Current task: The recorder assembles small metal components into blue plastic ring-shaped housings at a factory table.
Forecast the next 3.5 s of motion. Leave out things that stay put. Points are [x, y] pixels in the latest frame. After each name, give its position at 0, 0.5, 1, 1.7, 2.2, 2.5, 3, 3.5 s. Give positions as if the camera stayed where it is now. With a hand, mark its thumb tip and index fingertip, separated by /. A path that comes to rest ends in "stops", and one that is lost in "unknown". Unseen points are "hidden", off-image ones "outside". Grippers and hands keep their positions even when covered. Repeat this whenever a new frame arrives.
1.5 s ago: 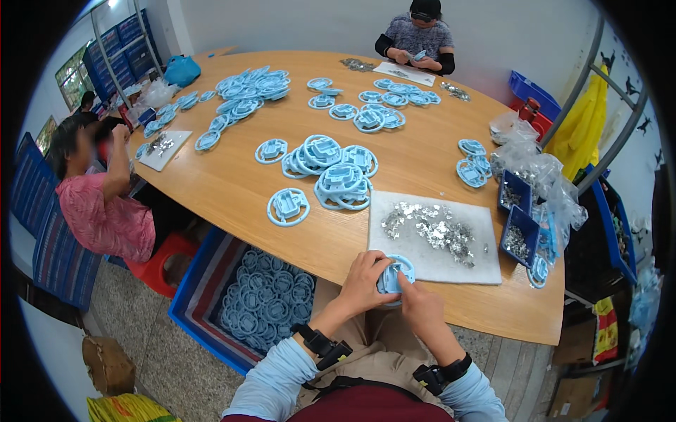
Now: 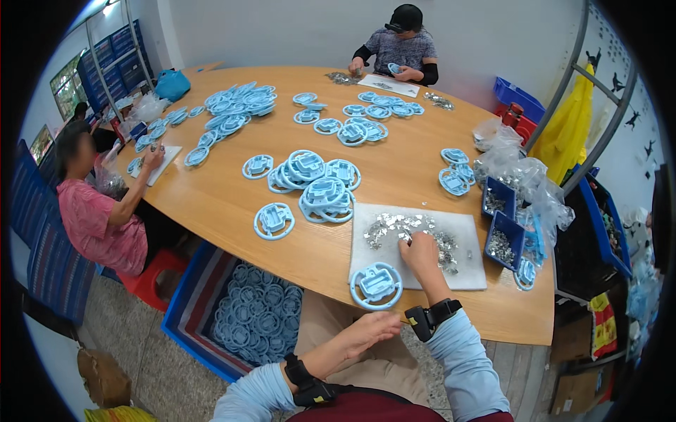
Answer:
light blue plastic ring housing: [376, 285] [380, 287] [385, 285] [389, 287] [391, 287] [395, 285] [396, 283] [394, 296]
small metal component: hidden [410, 263] [399, 268] [392, 263] [399, 269] [405, 272] [416, 278] [427, 283]
left hand: [392, 309]/[398, 312] [373, 306]/[373, 277] [389, 296]/[379, 273] [384, 298]/[384, 270] [393, 301]/[386, 267] [397, 300]/[390, 268] [394, 297]/[389, 267] [401, 307]/[389, 270]
right hand: [404, 243]/[410, 245] [397, 266]/[399, 266] [396, 272]/[399, 270] [397, 271]/[399, 269] [407, 281]/[403, 266] [405, 302]/[401, 284] [400, 305]/[396, 282] [415, 286]/[412, 281]

